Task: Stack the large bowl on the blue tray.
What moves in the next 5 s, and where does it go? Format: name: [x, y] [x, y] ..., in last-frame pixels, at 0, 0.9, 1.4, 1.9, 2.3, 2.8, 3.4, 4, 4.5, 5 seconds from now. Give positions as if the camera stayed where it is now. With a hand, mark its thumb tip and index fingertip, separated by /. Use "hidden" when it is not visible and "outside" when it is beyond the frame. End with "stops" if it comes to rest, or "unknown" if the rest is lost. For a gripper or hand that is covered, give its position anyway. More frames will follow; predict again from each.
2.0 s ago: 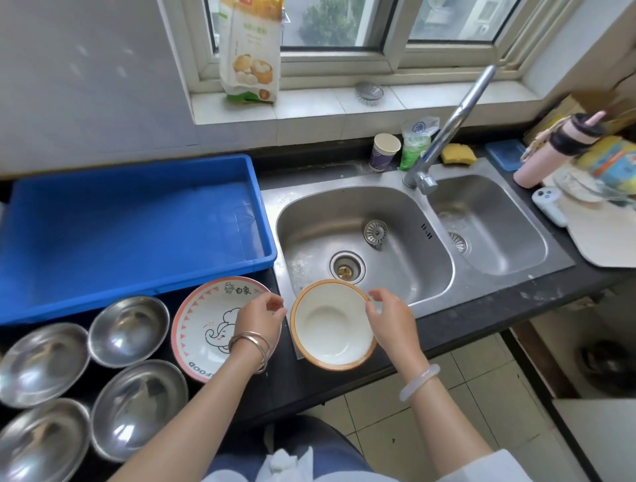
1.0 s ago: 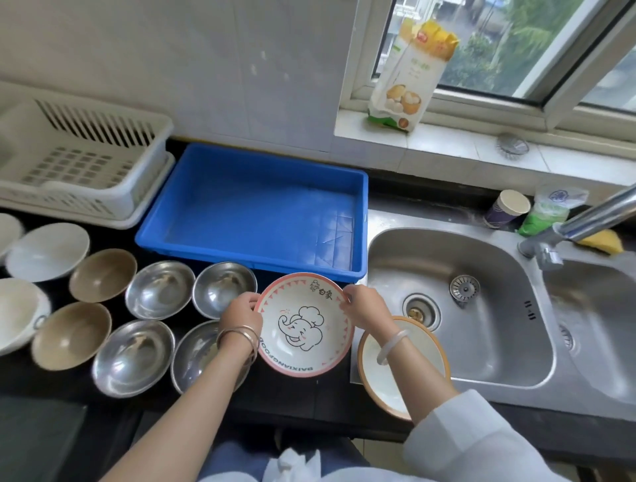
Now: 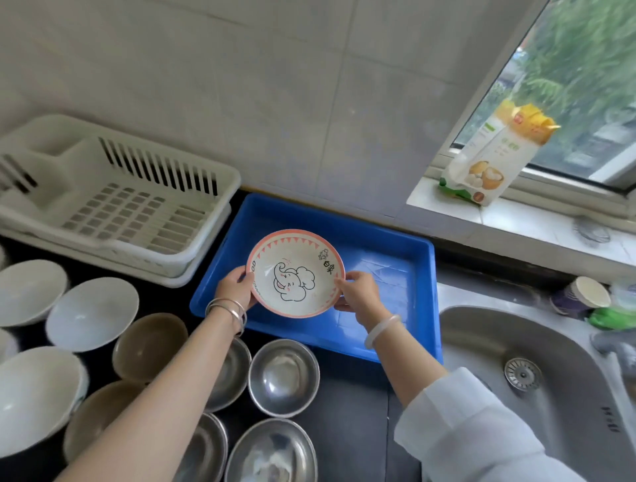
pink-rimmed elephant bowl: [295, 273] [277, 261] [274, 244] [275, 241] [275, 270] stops
large orange-rimmed bowl: outside outside outside outside outside outside outside [410, 377] [299, 251] [279, 232]
left hand: [252, 276]/[257, 267] [245, 274]/[247, 267] [247, 260]/[250, 257] [248, 259]/[252, 256] [261, 280]/[267, 288] [404, 408]/[407, 405] [451, 466]/[455, 470] [361, 340]/[363, 342] [259, 243]/[261, 241] [247, 230]/[249, 230]
right hand: [338, 281]/[335, 279] [310, 277]/[307, 275] [304, 261]/[306, 262] [306, 261]/[306, 261] [329, 277]/[324, 272] [476, 417]/[469, 400] outside [447, 388]/[440, 377] [339, 251]/[329, 255] [315, 228]/[311, 228]

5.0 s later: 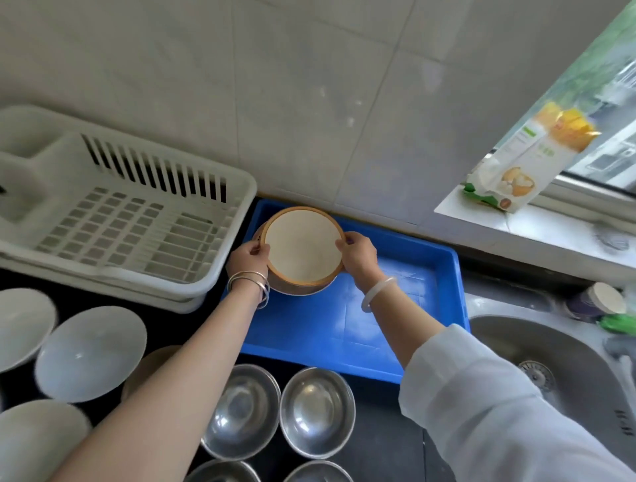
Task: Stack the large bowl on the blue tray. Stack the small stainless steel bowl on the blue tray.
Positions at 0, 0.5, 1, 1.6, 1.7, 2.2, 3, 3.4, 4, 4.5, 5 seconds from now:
small stainless steel bowl: [317, 412] [317, 412] [317, 412] [317, 412] [317, 412] [320, 418] [373, 456] [358, 464] [356, 460] [394, 349] [383, 288]
small stainless steel bowl: [318, 472] [318, 472] [318, 472] [318, 472] [318, 472] outside [337, 475] outside outside [384, 384] [378, 316]
left hand: [266, 244]/[266, 243] [264, 248]/[262, 243] [266, 255]/[263, 241] [292, 372]/[283, 357] [286, 405]/[283, 393] outside/[294, 457] [315, 442]/[314, 423] [318, 440]/[320, 427] [321, 436]/[326, 426] [354, 333]/[352, 328] [358, 290]/[354, 283]
right hand: [339, 240]/[334, 239] [335, 246]/[329, 246] [340, 253]/[336, 243] [362, 325]/[352, 325] [364, 362]/[356, 366] [354, 420]/[345, 424] [410, 444]/[402, 444] [393, 447]/[390, 451] [386, 446]/[377, 440] [426, 341]/[414, 340] [407, 290]/[396, 289]

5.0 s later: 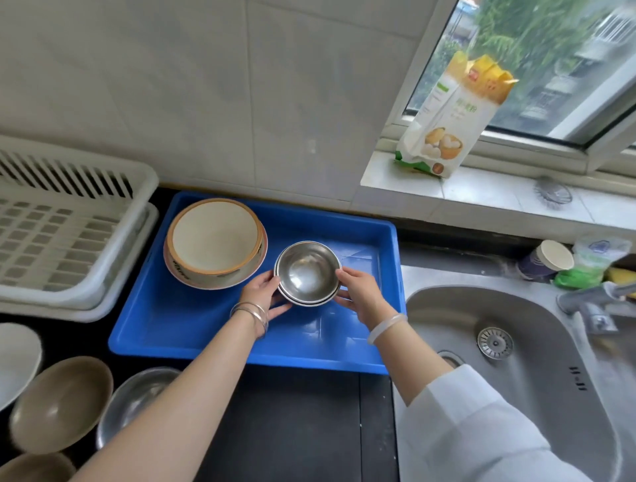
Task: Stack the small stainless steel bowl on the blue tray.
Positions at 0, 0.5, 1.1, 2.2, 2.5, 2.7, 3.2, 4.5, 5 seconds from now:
small stainless steel bowl: [307, 271] [302, 250] [300, 241] stops
small stainless steel bowl: [307, 301] [301, 279] [300, 269] [300, 278] [300, 278] [300, 278] [300, 278] [300, 278] hidden
small stainless steel bowl: [134, 403] [134, 403] [134, 403] [134, 403] [155, 417] [180, 413] [209, 407] [211, 442] [277, 293]
small stainless steel bowl: outside outside outside outside outside outside [188, 473] outside [281, 328]
left hand: [281, 276]/[282, 270] [281, 266]/[287, 263] [281, 259]/[281, 254] outside/[110, 460] outside/[110, 460] outside/[116, 468] [155, 444]/[156, 438] [169, 453]/[175, 430] [240, 306]/[244, 294]
right hand: [336, 271]/[328, 271] [329, 256]/[324, 253] [326, 251]/[324, 250] [193, 410]/[195, 400] [198, 409]/[190, 410] [221, 407]/[212, 405] [254, 398]/[239, 406] [247, 414]/[245, 405] [310, 280]/[306, 278]

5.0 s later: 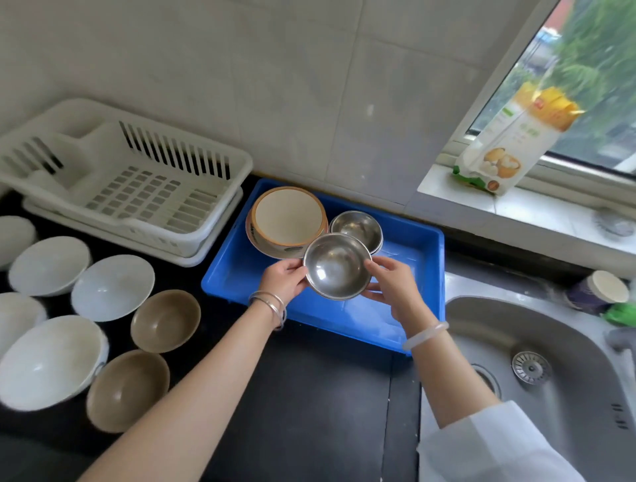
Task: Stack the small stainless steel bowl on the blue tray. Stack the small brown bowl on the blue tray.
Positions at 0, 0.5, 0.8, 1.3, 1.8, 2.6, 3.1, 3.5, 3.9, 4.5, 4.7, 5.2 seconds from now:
small stainless steel bowl: [337, 265] [364, 228] [360, 228] stops
small brown bowl: [165, 320] [165, 320] [165, 320] [165, 320] [165, 320] [167, 320] [179, 330] [181, 374] [190, 373] [283, 297] [347, 278] [404, 274]
small brown bowl: [127, 391] [127, 391] [127, 391] [127, 391] [127, 391] [145, 381] [177, 377] [206, 392] [212, 391] hidden hidden hidden
left hand: [307, 270]/[310, 262] [342, 233]/[341, 225] [338, 235]/[337, 226] [346, 241]/[332, 224] [290, 282]/[289, 277] [120, 420]/[84, 413] [139, 411]/[127, 389] [139, 388]/[154, 379] [164, 392]/[167, 377] [258, 308]/[258, 295] [324, 286]/[321, 279] [384, 278]/[384, 270]
right hand: [365, 260]/[361, 259] [391, 229]/[384, 227] [385, 233]/[378, 231] [380, 238]/[384, 230] [357, 276]/[347, 279] [190, 324]/[194, 321] [213, 335]/[203, 337] [215, 361]/[212, 361] [219, 366]/[226, 353] [313, 302]/[306, 289] [371, 290]/[363, 282] [414, 294]/[412, 282]

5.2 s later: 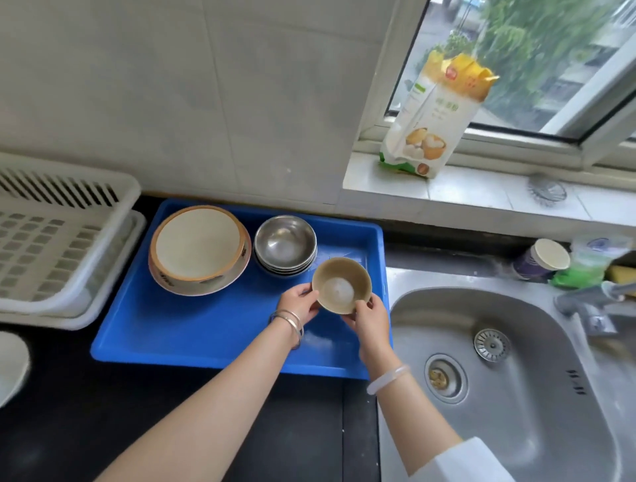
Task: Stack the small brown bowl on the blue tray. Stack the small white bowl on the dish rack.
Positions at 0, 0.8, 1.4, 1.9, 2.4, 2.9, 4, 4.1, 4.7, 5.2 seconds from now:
small brown bowl: [341, 285] [344, 252] stops
small white bowl: [11, 366] [11, 366] [11, 366] [11, 366] [11, 366] outside outside outside outside outside
left hand: [319, 295]/[320, 284] [328, 266]/[329, 255] [315, 276]/[313, 273] [105, 387]/[116, 374] outside outside outside outside outside outside
right hand: [356, 305]/[352, 292] [356, 271]/[358, 262] [360, 282]/[360, 273] [183, 361]/[166, 365] [4, 394]/[23, 383] [15, 382]/[3, 371] outside outside outside outside

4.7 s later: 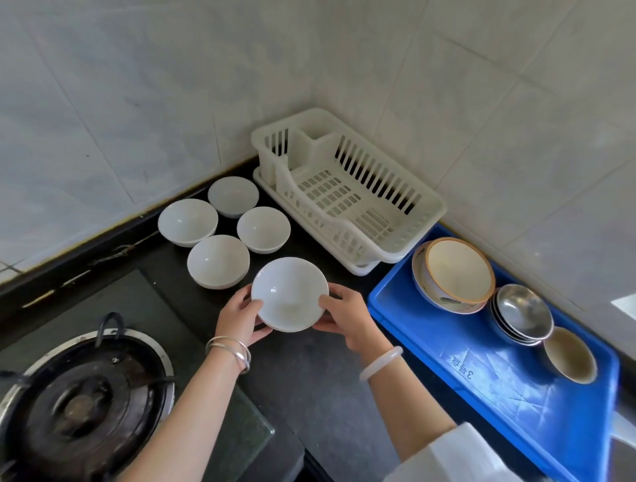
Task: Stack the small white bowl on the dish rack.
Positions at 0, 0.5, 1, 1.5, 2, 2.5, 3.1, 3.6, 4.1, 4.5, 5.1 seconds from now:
small white bowl: [289, 293] [335, 174] [344, 168] [335, 169] stops
white bowl with dark motif: hidden [334, 203] [341, 190] [332, 191] [333, 188] stops
small white bowl: [263, 230] [263, 230] [263, 230] [263, 230] [263, 230] [263, 230] [263, 229] [257, 219] [218, 253] [221, 259] [240, 240]
small white bowl: [218, 261] [218, 261] [218, 261] [218, 261] [218, 261] [218, 261] [219, 264] [221, 264] [223, 286] [227, 287] [245, 271]
left hand: [260, 302]/[258, 281] [309, 175]/[307, 168] [322, 173]/[323, 165] [312, 176]/[316, 172] [314, 170]/[313, 171] [283, 193]/[286, 187] [200, 280]/[182, 261] [199, 278]/[189, 260] [186, 268]/[189, 261] [198, 273]/[193, 261] [213, 246]/[211, 233]
right hand: [316, 300]/[318, 284] [360, 184]/[358, 179] [360, 179]/[361, 177] [351, 178]/[351, 178] [358, 176]/[354, 179] [325, 180]/[316, 183] [279, 243]/[283, 241] [280, 233]/[273, 229] [246, 251]/[243, 253] [244, 255]/[247, 253] [264, 245]/[263, 234]

